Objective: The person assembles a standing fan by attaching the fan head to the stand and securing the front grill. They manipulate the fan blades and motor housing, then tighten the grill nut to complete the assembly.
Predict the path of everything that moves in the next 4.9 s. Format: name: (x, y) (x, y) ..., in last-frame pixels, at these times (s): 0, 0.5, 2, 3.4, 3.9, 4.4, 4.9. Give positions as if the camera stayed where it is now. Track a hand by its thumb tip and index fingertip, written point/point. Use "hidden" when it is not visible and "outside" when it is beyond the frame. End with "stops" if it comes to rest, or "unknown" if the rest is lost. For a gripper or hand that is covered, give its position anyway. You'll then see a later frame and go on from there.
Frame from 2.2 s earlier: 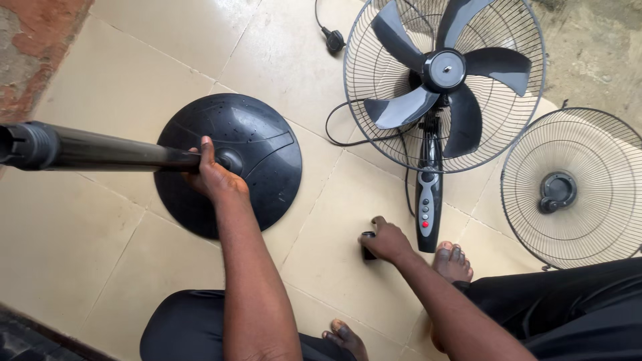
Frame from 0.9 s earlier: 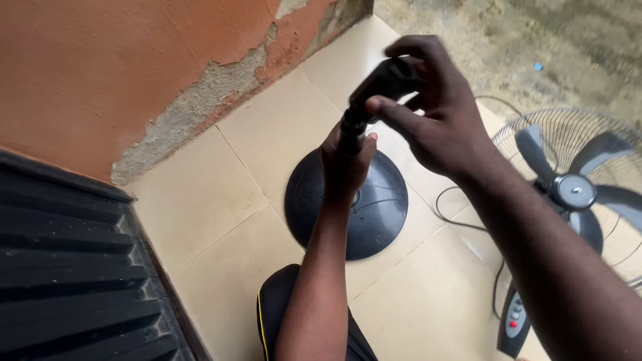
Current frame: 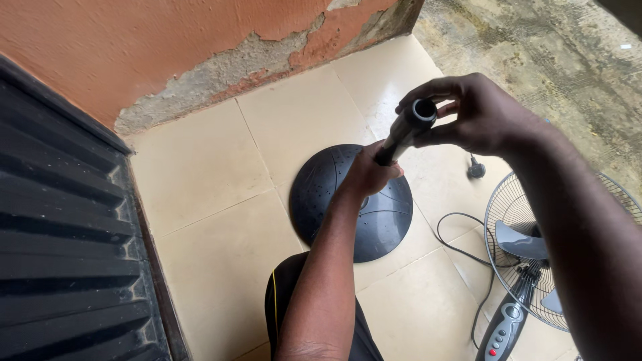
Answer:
black ribbed locking collar: (414, 119) (417, 119) (418, 119) (417, 115) (417, 113) (424, 109) (418, 115)
right hand: (413, 141)/(405, 107) (410, 131)/(417, 86) (424, 129)/(438, 66) (396, 139)/(436, 102) (414, 133)/(415, 95) (410, 138)/(414, 82) (394, 138)/(398, 104)

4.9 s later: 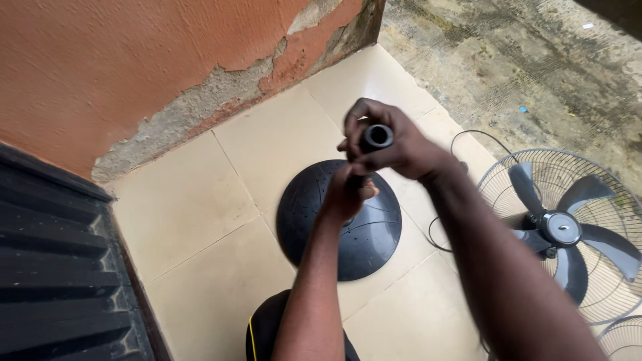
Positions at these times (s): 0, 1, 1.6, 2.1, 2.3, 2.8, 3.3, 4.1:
right hand: (356, 165)/(355, 132) (398, 142)/(411, 110) (361, 157)/(388, 83) (372, 151)/(371, 75) (358, 156)/(368, 62) (370, 155)/(384, 69) (376, 153)/(393, 85) (352, 167)/(394, 91)

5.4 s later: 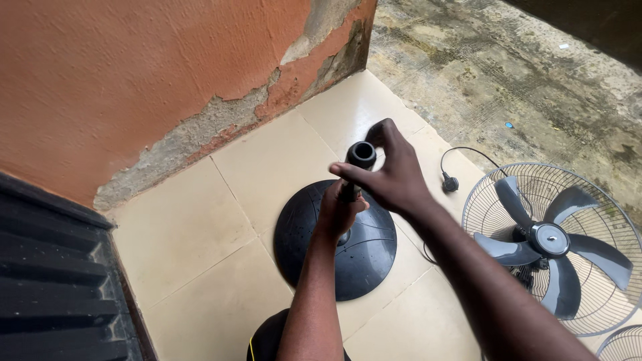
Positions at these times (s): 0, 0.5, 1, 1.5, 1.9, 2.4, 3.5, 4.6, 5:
left hand: (365, 204)/(359, 196) (367, 192)/(364, 187) (363, 203)/(363, 192) (367, 202)/(359, 198) (357, 188)/(357, 189) (361, 182)/(369, 173) (402, 161)/(359, 149) (400, 165)/(364, 144) (384, 189)/(382, 163)
right hand: (339, 170)/(363, 138) (338, 170)/(376, 151) (341, 165)/(375, 145) (354, 108)/(352, 160) (335, 139)/(338, 145) (350, 178)/(363, 148) (335, 189)/(333, 183) (349, 176)/(335, 173) (340, 196)/(347, 169)

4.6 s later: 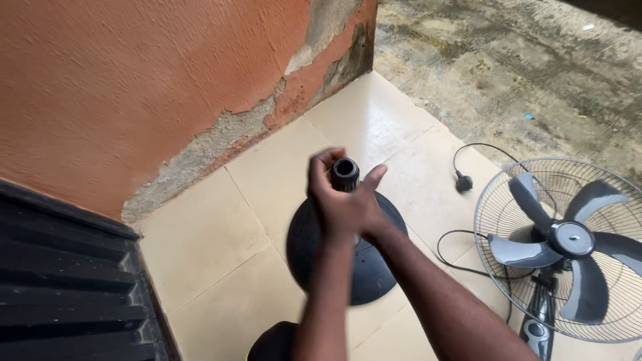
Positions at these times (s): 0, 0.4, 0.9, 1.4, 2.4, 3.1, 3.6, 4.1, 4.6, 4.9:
black ribbed locking collar: (345, 173) (346, 171) (348, 178) (341, 174) (336, 179) (335, 176) (342, 175) (344, 173) (338, 170) (330, 170)
left hand: (383, 173)/(345, 155) (365, 199)/(363, 173) (376, 188)/(361, 175) (373, 168)/(344, 167) (361, 202)/(356, 180) (355, 200)/(352, 180) (365, 173)/(350, 168) (369, 180)/(358, 170) (365, 170)/(348, 158) (358, 196)/(321, 187)
right hand: (340, 184)/(326, 181) (334, 204)/(341, 176) (332, 206)/(328, 194) (329, 204)/(328, 196) (330, 212)/(327, 201) (325, 207)/(324, 187) (326, 213)/(328, 195) (323, 201)/(326, 190) (337, 211)/(339, 187) (428, 219)/(426, 200)

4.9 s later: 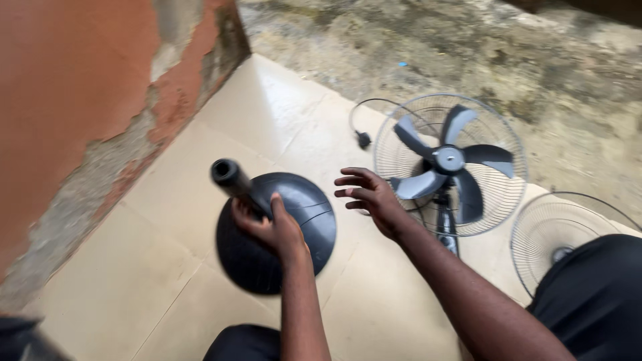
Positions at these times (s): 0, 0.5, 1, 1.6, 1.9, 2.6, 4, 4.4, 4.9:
fan head with rear grille and control column: (446, 180) (446, 180) (446, 180) (452, 177) (453, 174) (442, 174) (438, 177) stops
black five-blade fan propeller: (449, 159) (449, 159) (449, 159) (454, 154) (456, 153) (442, 153) (438, 157) stops
left hand: (275, 192)/(235, 195) (366, 219)/(357, 215) (408, 224)/(404, 222) (431, 169)/(409, 178) (435, 173)/(417, 185) (400, 152)/(404, 170) (411, 170)/(408, 179) stops
right hand: (348, 193)/(343, 175) (487, 171)/(484, 166) (473, 176)/(475, 171) (442, 169)/(459, 181) (446, 163)/(455, 179) (442, 167)/(435, 180) (440, 167)/(432, 177) (439, 166)/(432, 175) (430, 170)/(435, 182)

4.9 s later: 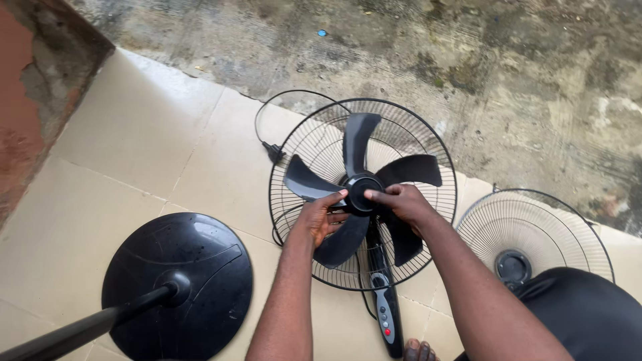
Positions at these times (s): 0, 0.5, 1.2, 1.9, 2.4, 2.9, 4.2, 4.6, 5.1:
fan head with rear grille and control column: (368, 215) (369, 214) (368, 216) (364, 219) (364, 213) (358, 214) (345, 221) (331, 219) (336, 217)
black five-blade fan propeller: (364, 194) (357, 194) (358, 195) (352, 197) (355, 192) (360, 193) (233, 226) stops
left hand: (345, 192)/(343, 199) (343, 192)/(349, 194) (350, 191)/(356, 195) (350, 192)/(358, 198) (354, 193)/(359, 197) (289, 178)/(276, 189) (189, 178)/(208, 176) (225, 196)/(250, 199) (256, 196)/(253, 200)
right hand: (368, 195)/(377, 203) (364, 195)/(375, 201) (367, 191)/(383, 202) (377, 196)/(386, 190) (379, 186)/(392, 185) (392, 183)/(407, 183) (281, 324)/(305, 313) (351, 293)/(373, 286) (404, 177)/(429, 153)

